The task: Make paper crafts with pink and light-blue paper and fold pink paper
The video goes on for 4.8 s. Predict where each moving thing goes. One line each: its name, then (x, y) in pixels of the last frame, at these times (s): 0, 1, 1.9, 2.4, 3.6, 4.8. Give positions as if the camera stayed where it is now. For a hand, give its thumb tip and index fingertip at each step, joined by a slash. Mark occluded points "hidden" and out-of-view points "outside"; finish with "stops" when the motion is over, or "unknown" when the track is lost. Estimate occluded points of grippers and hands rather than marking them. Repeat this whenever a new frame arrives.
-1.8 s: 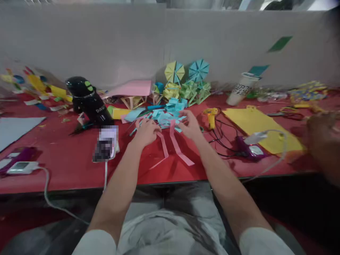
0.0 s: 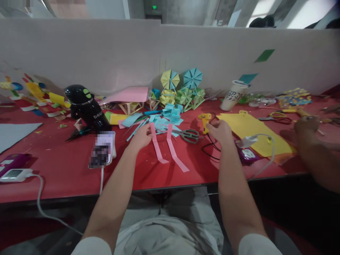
pink paper strip: (157, 147) (156, 147) (156, 152) hidden (153, 149) (151, 152)
yellow hot glue gun: (206, 120) (180, 135) (170, 137) (170, 137) (197, 121) (197, 121)
right hand: (205, 123)/(208, 128) (181, 146)/(180, 145) (170, 148)/(178, 149) (171, 148)/(178, 148) (204, 114)/(203, 112) (160, 131)/(158, 131)

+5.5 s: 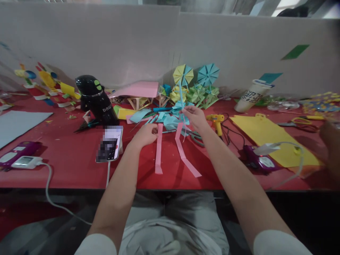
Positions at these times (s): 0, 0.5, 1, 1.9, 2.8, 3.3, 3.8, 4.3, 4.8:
thin light-blue paper stick: (182, 101) (218, 94) (191, 126) (172, 138) stops
right hand: (181, 110)/(183, 110) (203, 102)/(203, 102) (197, 127)/(195, 129) (183, 138)/(184, 140) (183, 141)/(184, 141) (183, 140)/(184, 140) stops

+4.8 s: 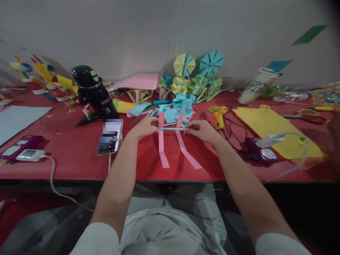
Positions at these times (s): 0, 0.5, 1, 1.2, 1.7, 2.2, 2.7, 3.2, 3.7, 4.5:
pink paper strip: (161, 141) (160, 143) (159, 141) (159, 141) (155, 139) (153, 139) (152, 139) stops
thin light-blue paper stick: (172, 129) (172, 130) (171, 131) (171, 131) (170, 133) (168, 133) (166, 133) stops
left hand: (160, 131)/(164, 128) (160, 131)/(162, 129) (159, 132)/(161, 130) (158, 133)/(160, 131) (154, 133)/(157, 131) (153, 133)/(154, 131) (152, 133)/(155, 128) stops

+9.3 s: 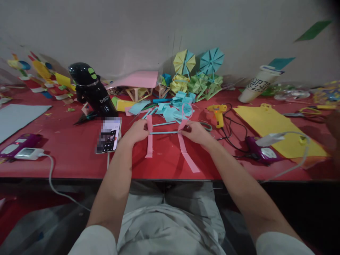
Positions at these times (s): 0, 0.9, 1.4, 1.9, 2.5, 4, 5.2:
yellow hot glue gun: (218, 113) (218, 113) (218, 113) (220, 111) (221, 109) (195, 124) (219, 112)
thin light-blue paper stick: (164, 132) (163, 132) (174, 132) (176, 132) (176, 131) stops
left hand: (149, 133)/(151, 129) (146, 116)/(150, 111) (170, 132)/(173, 132) (174, 132)/(178, 133) (174, 132)/(182, 129) (169, 132)/(180, 127) (169, 132)/(179, 128)
right hand: (179, 131)/(179, 130) (179, 131)/(181, 131) (204, 119)/(202, 120) unknown

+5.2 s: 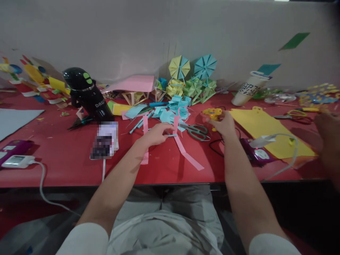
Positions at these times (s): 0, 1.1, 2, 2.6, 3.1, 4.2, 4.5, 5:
pink paper strip: (146, 149) (146, 149) (146, 149) (147, 143) stops
thin light-blue paper stick: (170, 135) (170, 136) (160, 136) stops
left hand: (165, 135)/(176, 131) (166, 135)/(174, 132) (147, 119)/(147, 107) (146, 137)/(149, 132) (147, 137)/(150, 137) (148, 135)/(151, 133) stops
right hand: (208, 115)/(220, 108) (175, 131)/(178, 133) (175, 134)/(177, 135) (175, 134)/(176, 135) (177, 134)/(175, 135) stops

